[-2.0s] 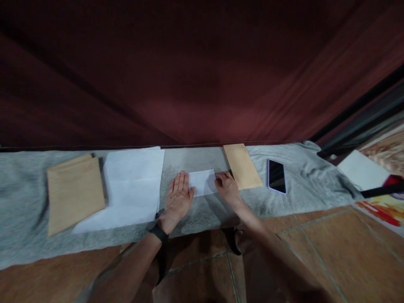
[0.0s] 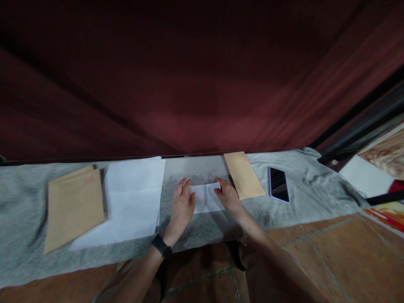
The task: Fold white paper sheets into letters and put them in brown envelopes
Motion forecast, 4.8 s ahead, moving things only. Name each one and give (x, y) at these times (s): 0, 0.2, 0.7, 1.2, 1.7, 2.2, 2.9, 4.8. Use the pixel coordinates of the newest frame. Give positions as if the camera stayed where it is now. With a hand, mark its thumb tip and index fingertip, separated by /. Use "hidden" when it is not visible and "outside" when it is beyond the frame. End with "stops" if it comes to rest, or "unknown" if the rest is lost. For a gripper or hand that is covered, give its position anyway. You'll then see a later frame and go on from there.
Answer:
folded white paper sheet: (205, 199) (205, 197) (203, 197) (203, 198) (203, 198) (204, 197) (206, 186) (203, 193)
left hand: (193, 195)/(193, 182) (208, 205)/(205, 190) (198, 203)/(197, 188) (190, 201)/(188, 188) (187, 198)/(183, 186) (191, 197)/(190, 192) (190, 186)/(193, 189) (201, 198)/(199, 183)
right hand: (217, 190)/(214, 181) (218, 189)/(215, 180) (201, 200)/(199, 188) (205, 201)/(207, 185) (205, 200)/(206, 186) (205, 200)/(206, 186) (209, 197)/(201, 184) unknown

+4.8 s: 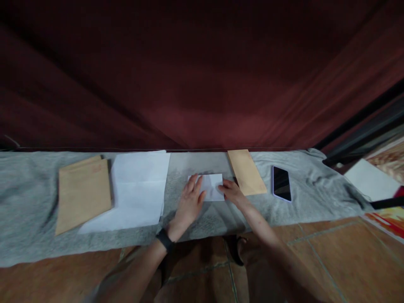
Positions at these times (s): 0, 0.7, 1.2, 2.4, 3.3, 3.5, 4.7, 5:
left hand: (203, 192)/(202, 178) (218, 206)/(214, 188) (223, 218)/(220, 196) (213, 200)/(212, 185) (222, 220)/(225, 204) (223, 220)/(225, 205) (226, 219)/(219, 196) (223, 212)/(218, 193)

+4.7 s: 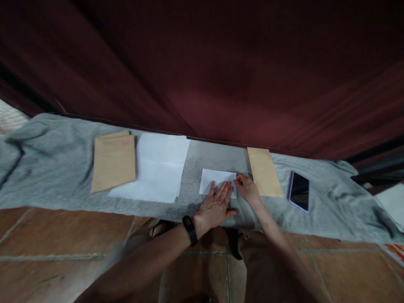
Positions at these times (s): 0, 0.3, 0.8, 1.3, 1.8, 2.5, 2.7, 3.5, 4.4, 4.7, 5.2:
folded white paper sheet: (218, 183) (218, 183) (218, 182) (228, 177) (240, 164) (222, 183) (220, 183) stops
left hand: (237, 213)/(233, 190) (234, 206)/(232, 186) (221, 187)/(217, 172) (215, 175)/(213, 165) (229, 170)/(229, 170) (208, 176)/(208, 168) (207, 175)/(205, 167) (204, 177)/(207, 166) (219, 192)/(212, 175) (212, 185)/(211, 172) (210, 179)/(211, 174)
right hand: (235, 181)/(234, 183) (236, 181)/(234, 182) (236, 180)/(234, 182) (243, 172)/(241, 175) (225, 178)/(221, 181) (215, 185)/(216, 173) (220, 185)/(222, 173) (229, 185)/(230, 173) (227, 188)/(231, 175) (231, 186)/(234, 174) (232, 185)/(234, 173)

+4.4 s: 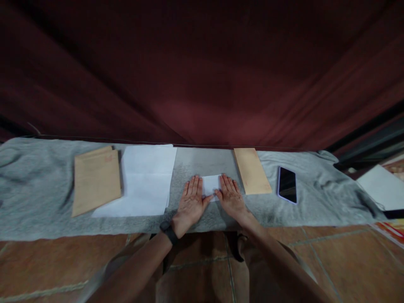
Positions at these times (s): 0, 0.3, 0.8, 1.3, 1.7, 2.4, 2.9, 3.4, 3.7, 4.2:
folded white paper sheet: (210, 188) (211, 188) (210, 191) (206, 169) (210, 166) (208, 168) (210, 172) (211, 192) (203, 189) (206, 186)
left hand: (210, 196)/(202, 180) (202, 191)/(200, 178) (200, 185)/(201, 180) (198, 171)/(194, 175) (207, 174)/(203, 175) (198, 172)/(194, 170) (195, 171)/(193, 172) (202, 175)/(200, 175) (198, 184)/(193, 185) (112, 185)/(84, 187)
right hand: (217, 191)/(220, 178) (221, 189)/(224, 176) (222, 188)/(223, 176) (220, 184)/(223, 168) (212, 188)/(209, 171) (219, 175)/(218, 173) (220, 177)/(219, 177) (218, 187)/(214, 184) (213, 187)/(210, 182) (217, 185)/(216, 181)

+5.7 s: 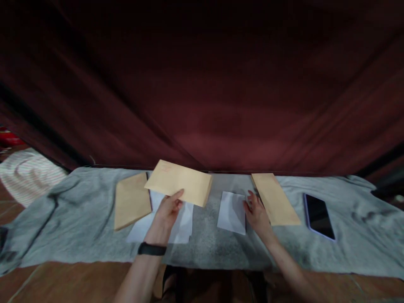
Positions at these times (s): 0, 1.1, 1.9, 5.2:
brown envelope with red stamp box: (179, 183) (231, 186) (231, 205) (234, 224)
left hand: (185, 192)/(179, 188) (230, 208)/(225, 211) (222, 218)/(231, 193) (229, 238)/(245, 213)
right hand: (244, 201)/(245, 193) (246, 202)/(242, 198) (249, 209)/(245, 202) unknown

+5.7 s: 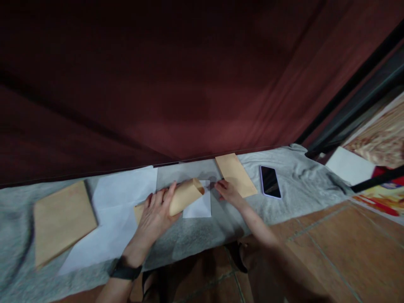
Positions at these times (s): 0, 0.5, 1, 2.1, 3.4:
folded white paper sheet: (198, 200) (198, 199) (197, 199) (212, 168) (214, 172)
brown envelope with red stamp box: (170, 202) (164, 202) (160, 203) (163, 200) (168, 199)
left hand: (177, 210)/(175, 184) (172, 210)/(166, 183) (170, 211)/(164, 184) (173, 210)/(164, 182) (175, 209)/(170, 182)
right hand: (214, 185)/(213, 188) (205, 194)/(208, 191) (206, 192)/(211, 191) (214, 177)/(217, 173) (213, 180)/(216, 180)

